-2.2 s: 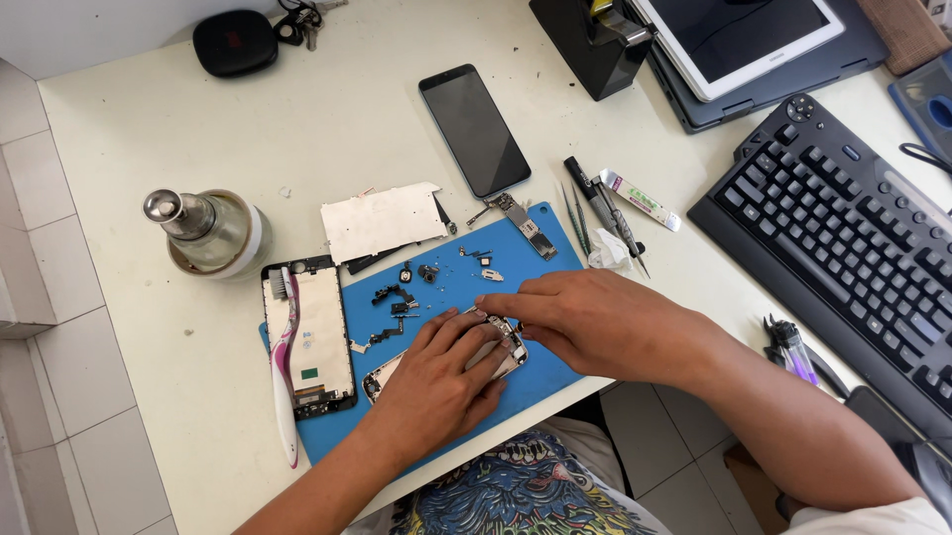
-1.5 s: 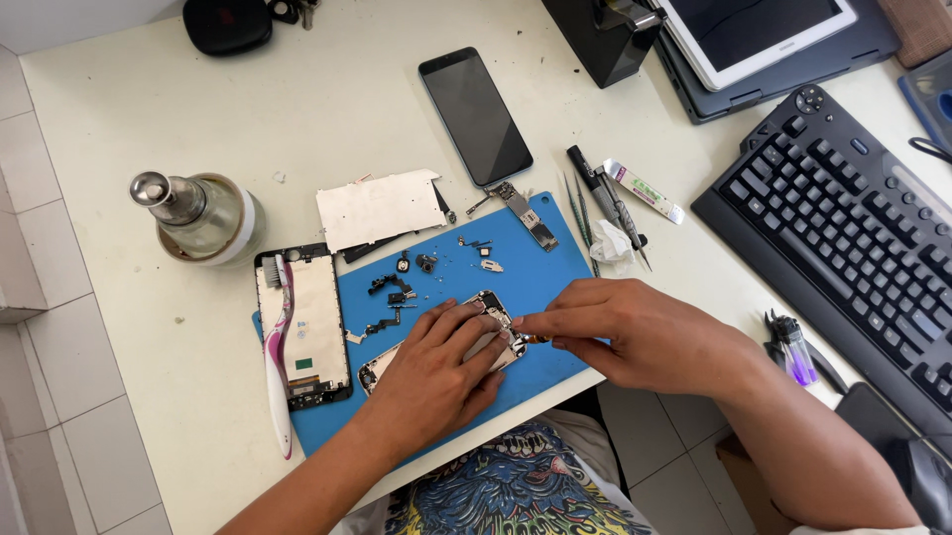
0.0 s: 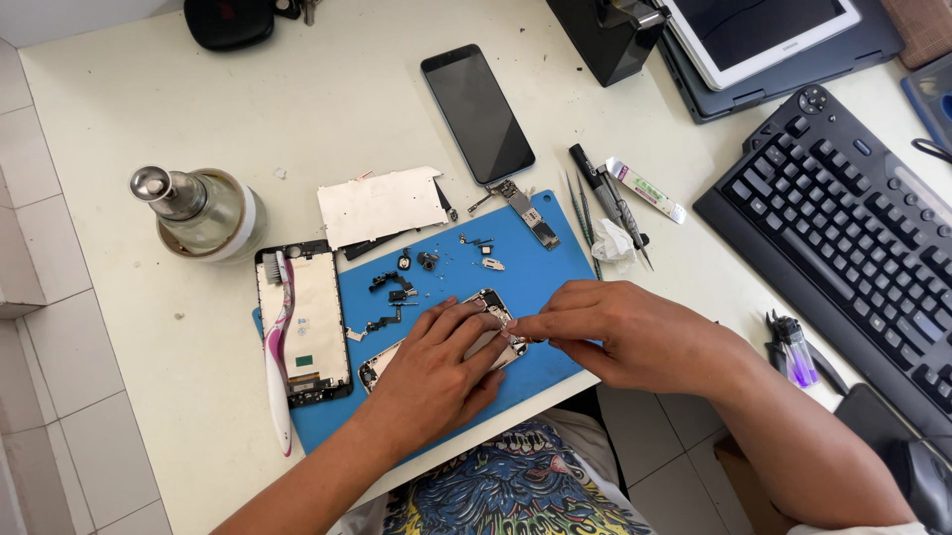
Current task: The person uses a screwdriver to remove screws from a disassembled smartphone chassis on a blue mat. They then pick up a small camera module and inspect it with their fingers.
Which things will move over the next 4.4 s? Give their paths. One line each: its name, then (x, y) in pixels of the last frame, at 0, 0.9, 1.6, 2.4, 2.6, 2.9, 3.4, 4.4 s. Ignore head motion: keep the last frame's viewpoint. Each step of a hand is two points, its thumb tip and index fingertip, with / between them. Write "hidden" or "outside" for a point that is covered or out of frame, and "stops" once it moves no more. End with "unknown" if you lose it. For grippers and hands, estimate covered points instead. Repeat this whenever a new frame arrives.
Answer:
right hand: (553, 339)/(506, 328) (545, 344)/(489, 322) (530, 345)/(505, 334) (536, 343)/(502, 338) (537, 344)/(491, 334) (534, 340)/(481, 337) (534, 337)/(486, 324) (536, 340)/(483, 325)

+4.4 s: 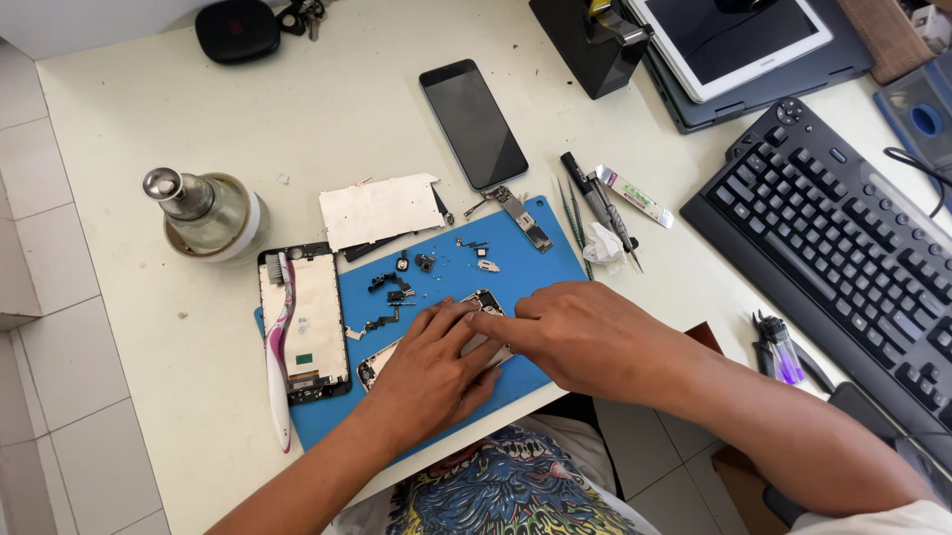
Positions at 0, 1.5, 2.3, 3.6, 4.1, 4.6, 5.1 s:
left hand: (499, 370)/(503, 339) (491, 262)/(501, 248) (482, 249)/(497, 248) (487, 256)/(497, 254) (487, 256)/(498, 258) (483, 254)/(495, 259) (479, 251)/(494, 251)
right hand: (530, 337)/(479, 322) (559, 250)/(558, 244) (551, 261)/(557, 248) stops

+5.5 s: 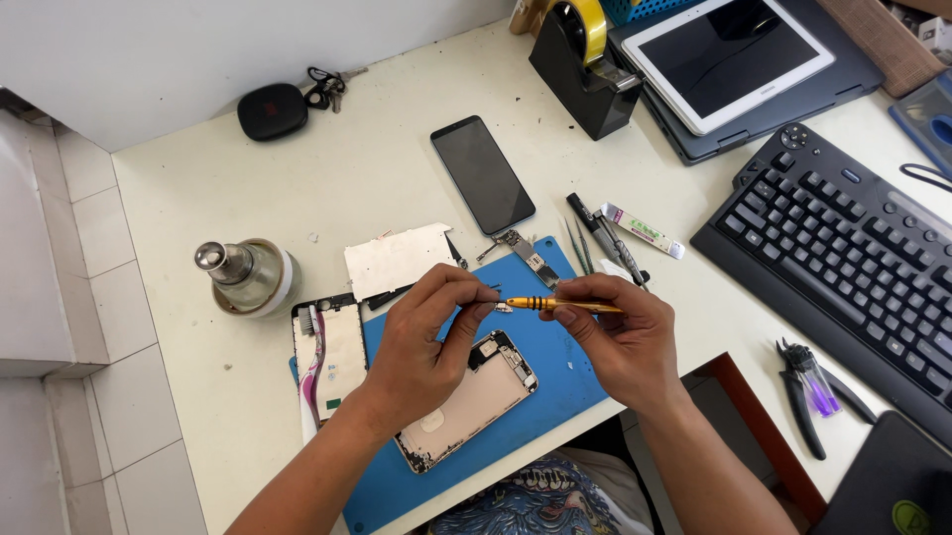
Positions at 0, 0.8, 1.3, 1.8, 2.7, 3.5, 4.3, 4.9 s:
yellow precision screwdriver: (561, 305) (561, 306) (569, 303) (569, 307) (583, 313) (556, 346) (557, 347) (549, 351)
left hand: (483, 300)/(499, 298) (488, 305)/(495, 308) (461, 288)/(479, 298) (470, 293)/(485, 302) (490, 350)/(497, 345) (510, 400)/(518, 376) (511, 396)/(514, 379) (506, 402)/(518, 379)
right hand: (549, 308)/(555, 291) (554, 306)/(557, 290) (574, 303)/(574, 290) (568, 307)/(569, 294) (586, 317)/(578, 310) (558, 352)/(558, 354) stops

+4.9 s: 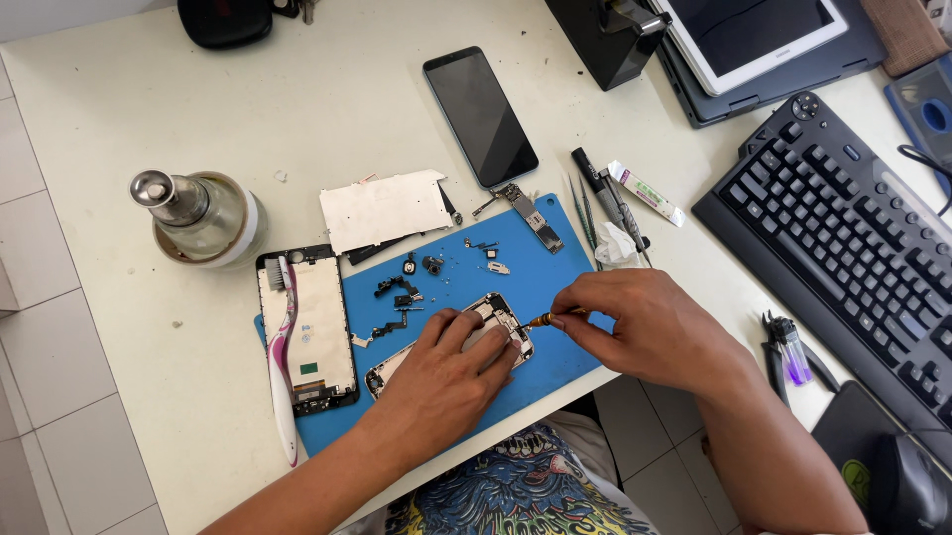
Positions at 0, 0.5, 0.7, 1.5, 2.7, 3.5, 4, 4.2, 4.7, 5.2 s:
yellow precision screwdriver: (552, 318) (534, 325) (527, 327) hidden hidden hidden hidden hidden (546, 318) (577, 293)
right hand: (557, 322)/(557, 321) (557, 323)/(557, 336) (530, 329)/(559, 332) (532, 330)/(487, 314) (536, 323)/(485, 304) (532, 327)/(469, 312) (527, 333)/(487, 294) (533, 325)/(494, 298) (540, 324)/(509, 290) (561, 298)/(544, 264)

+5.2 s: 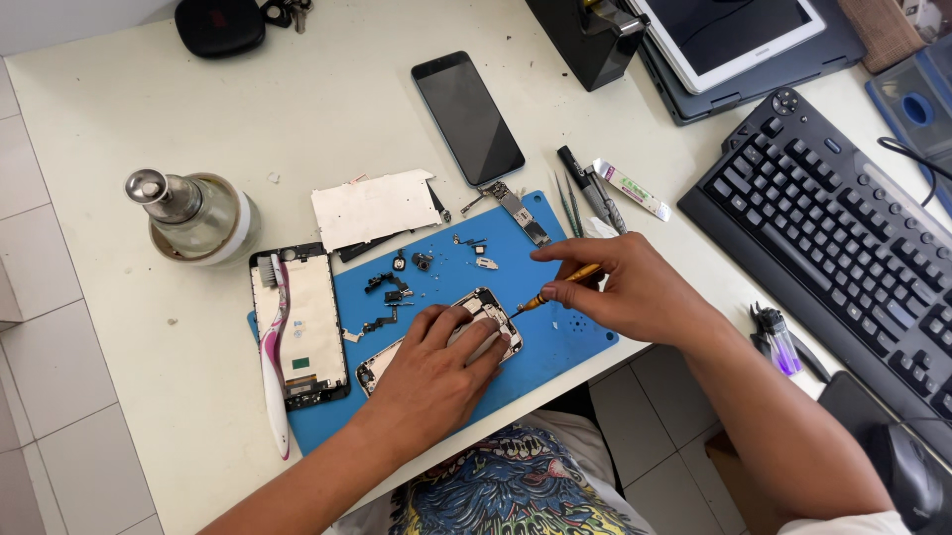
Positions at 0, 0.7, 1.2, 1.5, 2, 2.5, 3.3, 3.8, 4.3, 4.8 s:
left hand: (493, 360)/(502, 340) (492, 360)/(501, 340) (492, 358)/(502, 338) (490, 358)/(501, 339) (492, 356)/(502, 337) (497, 356)/(503, 337) (496, 356)/(504, 336) (498, 356)/(502, 338) (488, 339)/(488, 314) (493, 344)/(495, 332)
right hand: (547, 290)/(530, 258) (547, 292)/(531, 266) (552, 294)/(537, 265) (560, 299)/(545, 269) (558, 296)/(544, 268) (557, 296)/(544, 270) (556, 304)/(541, 273) (557, 301)/(544, 270) stops

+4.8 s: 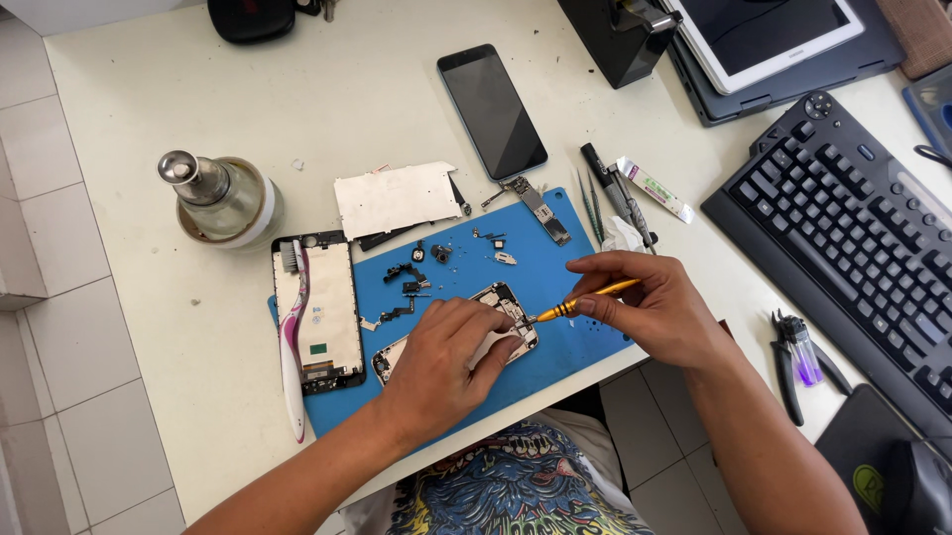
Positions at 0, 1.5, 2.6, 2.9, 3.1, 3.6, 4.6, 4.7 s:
yellow precision screwdriver: (585, 300) (567, 293) (573, 288) (583, 288) (604, 288) (590, 313) (554, 312) (552, 312)
left hand: (510, 341)/(513, 330) (478, 312)/(485, 308) (479, 306)/(485, 310) (460, 293)/(495, 307) (505, 339)/(513, 328) (528, 363)/(521, 335) stops
right hand: (579, 307)/(571, 269) (555, 299)/(558, 264) (562, 294)/(606, 249) (578, 290)/(621, 248) (599, 288)/(651, 246) (587, 314)/(629, 286) (546, 319)/(555, 296) (547, 320)/(544, 300)

